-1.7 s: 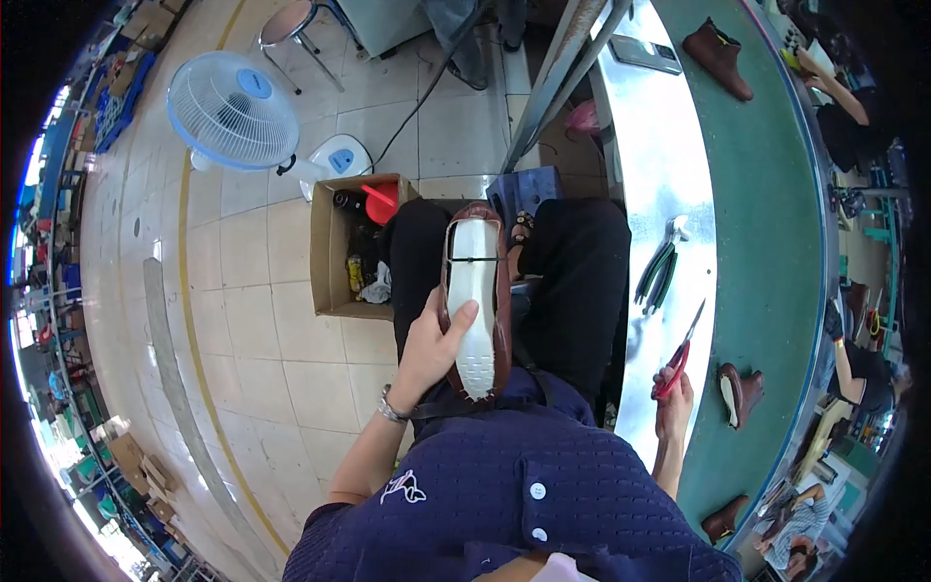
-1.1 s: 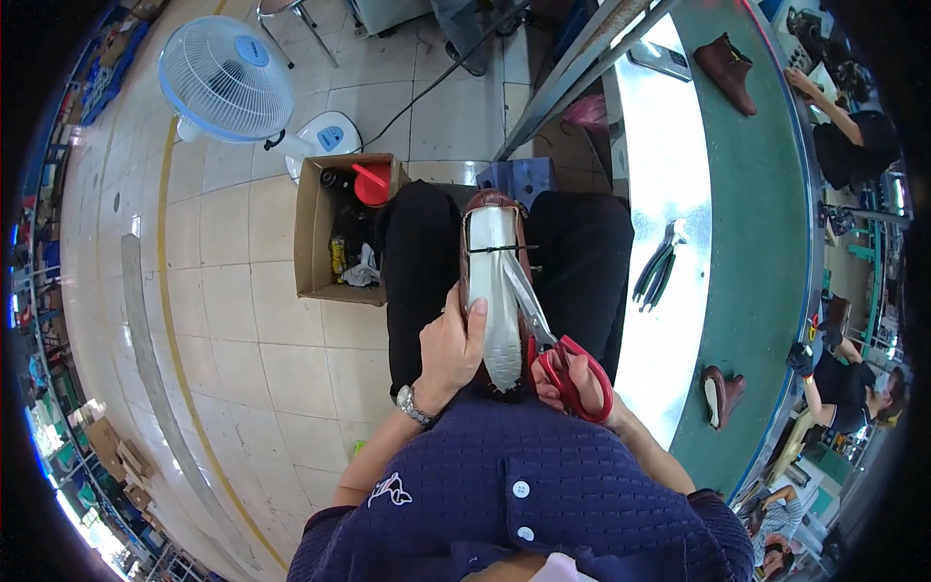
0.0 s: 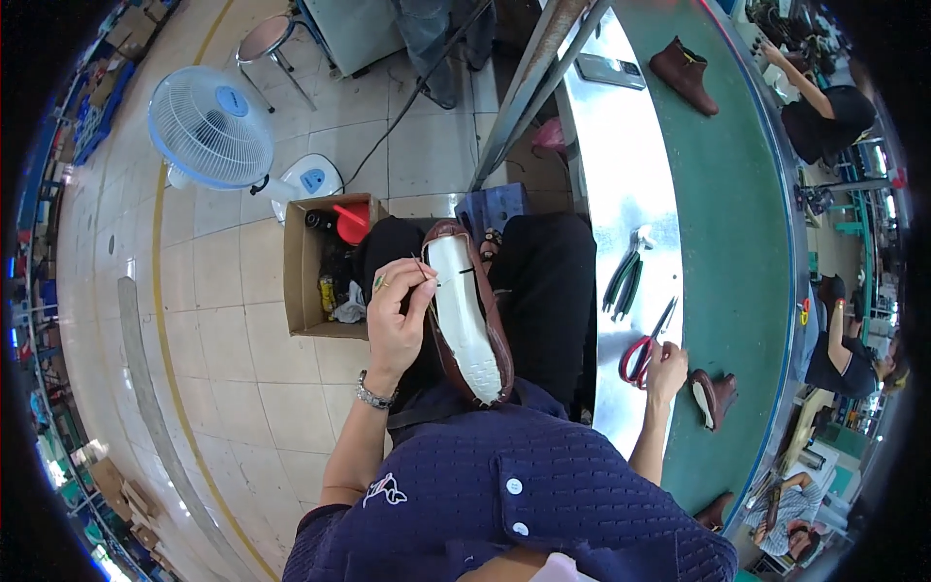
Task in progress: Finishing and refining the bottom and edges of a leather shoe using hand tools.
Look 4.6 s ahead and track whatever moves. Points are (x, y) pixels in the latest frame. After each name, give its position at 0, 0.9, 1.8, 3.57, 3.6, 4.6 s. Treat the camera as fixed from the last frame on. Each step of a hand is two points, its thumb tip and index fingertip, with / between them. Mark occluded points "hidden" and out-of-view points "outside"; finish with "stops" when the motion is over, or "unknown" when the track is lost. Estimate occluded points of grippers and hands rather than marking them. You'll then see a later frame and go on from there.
brown leather boot: (467, 311) (464, 306) (467, 311) (523, 257) (523, 250) (520, 249)
green-handled lasting pliers: (628, 272) (525, 232) (467, 249) (599, 291) (598, 288) (574, 268)
black tie string: (441, 278) (459, 277) hidden hidden hidden hidden
left hand: (432, 286)/(429, 282) (442, 299)/(445, 293) (456, 317)/(456, 319) (544, 251)/(543, 221) (543, 245)/(542, 219) (532, 280)/(536, 224)
right hand: (655, 344)/(666, 344) (535, 264)/(525, 224) (475, 290)/(476, 232) (593, 306)/(612, 267) (591, 308)/(609, 269) (569, 294)/(578, 248)

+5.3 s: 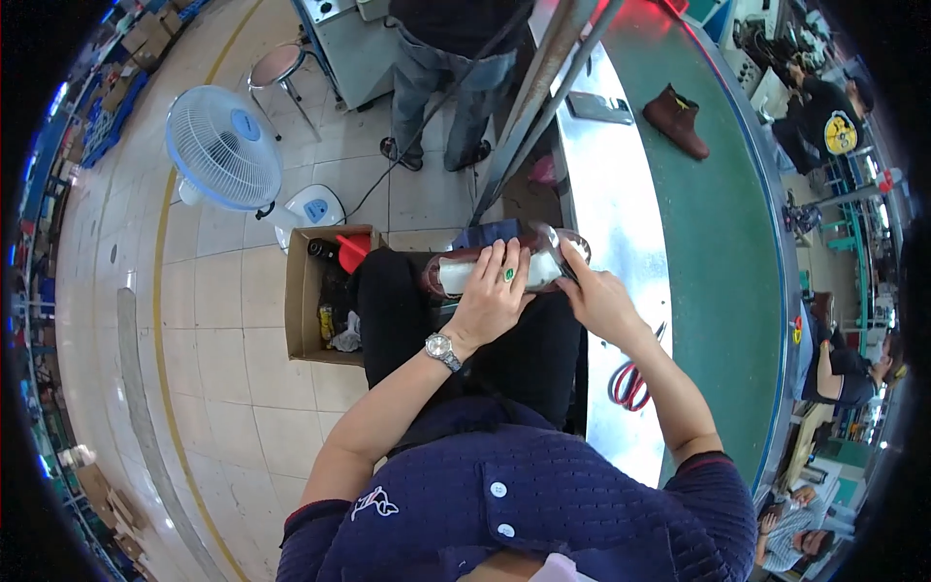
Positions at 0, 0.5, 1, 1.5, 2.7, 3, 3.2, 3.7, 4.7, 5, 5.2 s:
brown leather boot: (506, 268) (502, 269) (500, 267) (503, 263) (506, 263) (504, 261) (508, 259) (512, 257) (471, 337) (434, 333) (453, 338)
green-handled lasting pliers: (560, 258) (580, 239) (570, 251) (549, 226) (526, 239) (518, 233) (504, 239) (478, 247) (500, 315) (478, 332) (464, 349)
left hand: (527, 297)/(525, 252) (528, 298)/(524, 248) (527, 292)/(524, 248) (527, 290)/(518, 247) (490, 288)/(494, 248) (491, 288)/(492, 251) (479, 291)/(472, 235) (468, 296)/(463, 251) (465, 374)/(410, 298) (403, 337)/(399, 319) (426, 355)/(422, 335)
right hand: (567, 280)/(565, 235) (578, 260)/(585, 215) (575, 276)/(574, 223) (561, 266)/(564, 205) (541, 280)/(534, 219) (536, 285)/(526, 220) (534, 285)/(514, 221) (504, 292)/(499, 223) (503, 341)/(501, 302) (497, 368)/(479, 312) (503, 377)/(463, 332)

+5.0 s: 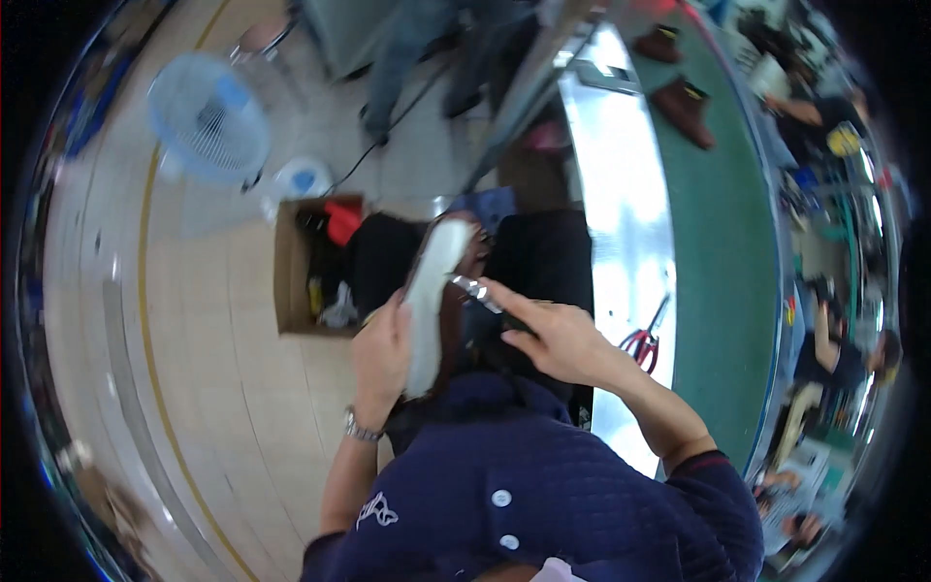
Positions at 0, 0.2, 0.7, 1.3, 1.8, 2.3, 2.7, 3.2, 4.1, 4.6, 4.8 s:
brown leather boot: (436, 303) (457, 308) (459, 309) (454, 315) (454, 311) (449, 310) (454, 309) (453, 310) (456, 304) stops
green-handled lasting pliers: (487, 298) (457, 320) (451, 330) (418, 257) (414, 269) (405, 285) (400, 296) (385, 323) (437, 383) (441, 352) (423, 338)
left hand: (404, 309)/(398, 290) (430, 327)/(423, 306) (431, 284)/(435, 260) (443, 281)/(435, 255) (448, 283)/(438, 252) (451, 312)/(432, 255) (430, 314)/(430, 288) (422, 333)/(429, 300) (471, 381)/(429, 292) (472, 385)/(455, 319) (475, 399)/(452, 315)
right hand: (508, 336)/(488, 277) (514, 346)/(470, 299) (518, 344)/(465, 318) (491, 261)/(431, 224) (482, 284)/(432, 242) (484, 298)/(429, 267) (486, 306)/(420, 281) (475, 339)/(412, 311) (490, 387)/(421, 401) (504, 362)/(429, 355) (488, 351)/(424, 331)

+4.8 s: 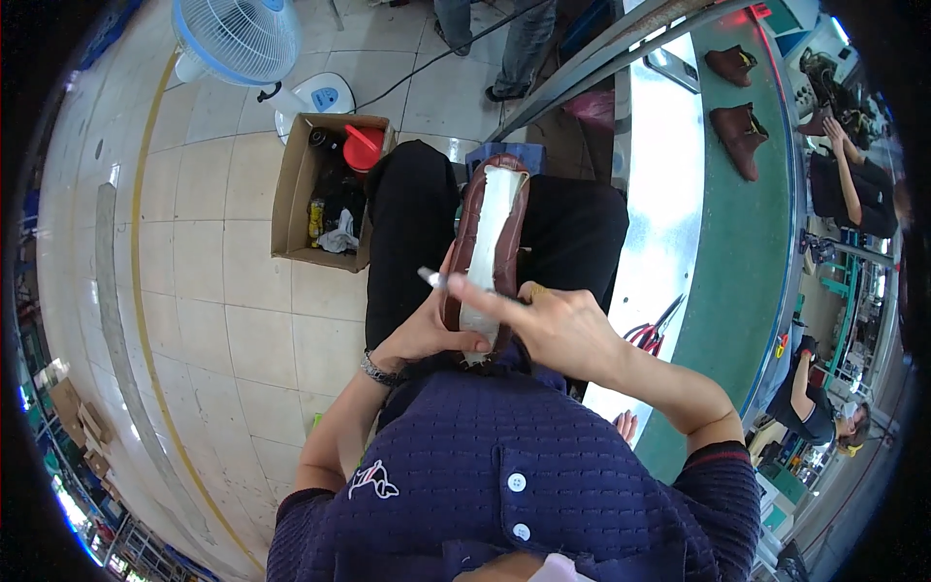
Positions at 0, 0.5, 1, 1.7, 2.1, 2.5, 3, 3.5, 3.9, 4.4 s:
brown leather boot: (486, 259) (503, 272) (509, 284) (511, 302) (507, 290) (540, 315) (576, 315) (756, 288) (757, 313) (749, 312)
green-handled lasting pliers: (465, 292) (611, 255) (563, 345) (560, 361) (553, 353) (649, 300) (655, 309) stops
left hand: (481, 360)/(473, 266) (517, 272)/(493, 206) (492, 349)/(486, 234) (527, 272)/(505, 258) (479, 221)/(522, 261) (524, 208)/(552, 273) (597, 202)/(601, 252) (729, 361)/(747, 336) (733, 500)/(748, 501) (772, 383)/(766, 375)
right hand: (514, 316)/(455, 281) (611, 266)/(591, 246) (554, 329)/(536, 344) (540, 359)/(549, 380) (538, 369)/(543, 369) (640, 312)/(654, 292) (535, 279)/(570, 239) (658, 303)/(673, 289) (723, 309)/(726, 324) (726, 170)/(738, 167)

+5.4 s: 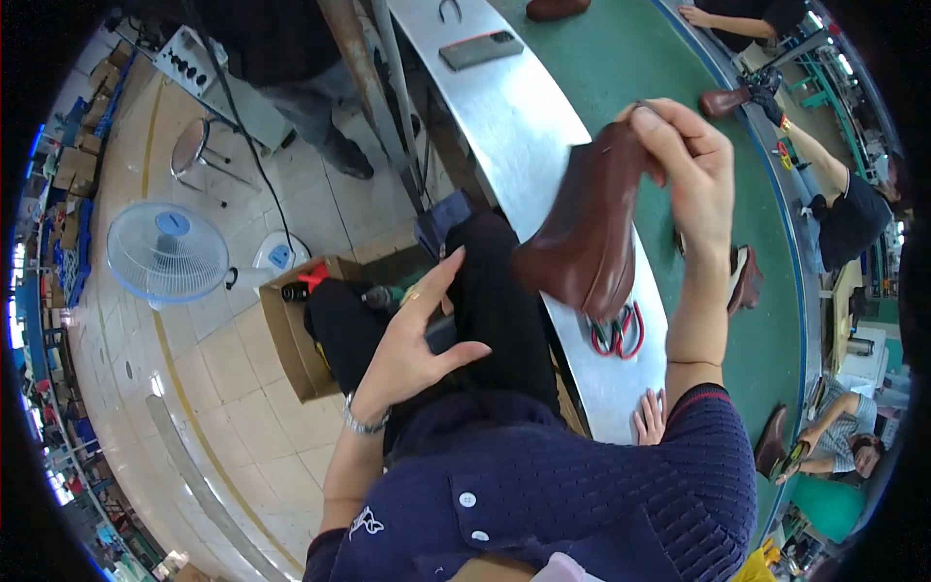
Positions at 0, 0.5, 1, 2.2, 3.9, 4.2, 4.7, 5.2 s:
brown leather boot: (589, 226) (426, 348) (373, 338) (390, 354) (402, 358) stops
green-handled lasting pliers: (599, 335) (599, 335) (599, 335) (531, 255) (361, 327) (374, 320) (336, 306) (323, 296)
right hand: (636, 119)/(622, 109) (414, 277)/(406, 270) (554, 266)/(560, 242) (543, 240)/(549, 220) (425, 340)/(409, 291) (441, 336)/(416, 287) (413, 315)/(373, 268) (404, 310)/(351, 263)

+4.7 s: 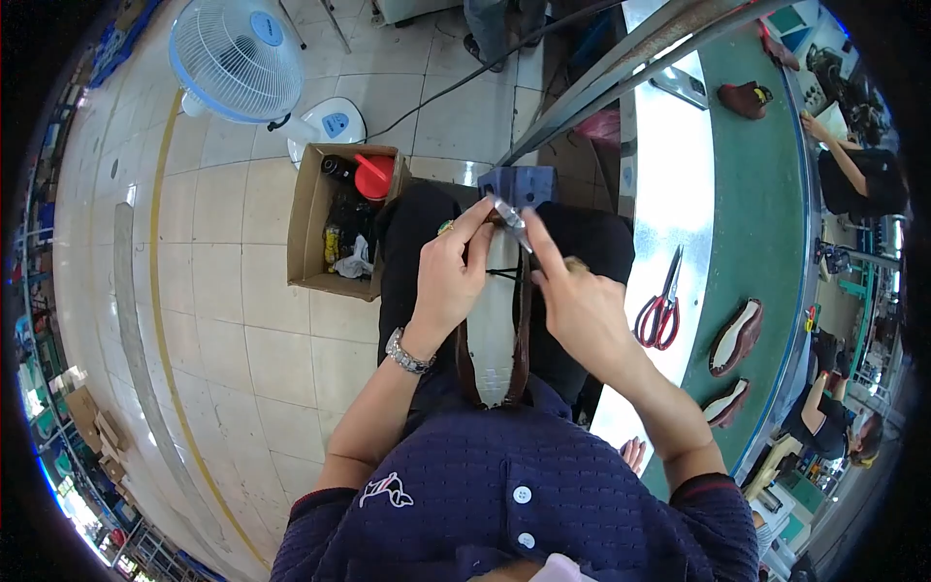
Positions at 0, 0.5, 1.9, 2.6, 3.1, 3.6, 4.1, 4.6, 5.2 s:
brown leather boot: (495, 308) (491, 309) (510, 326) (509, 334) (521, 313) (515, 286) (417, 306) (484, 305) (491, 305)
red-handled scissors: (663, 304) (663, 304) (663, 304) (663, 304) (663, 304) (663, 304) (659, 301) (610, 351) (536, 361)
green-handled lasting pliers: (521, 236) (515, 215) (562, 331) (560, 339) (585, 325) (664, 253) (655, 246) stops
left hand: (487, 228)/(486, 205) (476, 234)/(477, 205) (510, 374)/(493, 303) (521, 400)/(491, 330) (510, 373)/(496, 282) (507, 356)/(496, 253) (409, 311)/(405, 287) (484, 292)/(462, 262) (471, 310)/(455, 270)
right hand: (541, 278)/(536, 211) (543, 269)/(528, 195) (508, 381)/(534, 329) (509, 389)/(532, 339) (526, 376)/(554, 318) (640, 260)/(669, 240) (650, 325)/(668, 321) (629, 404)/(582, 362) (537, 362)/(528, 399)

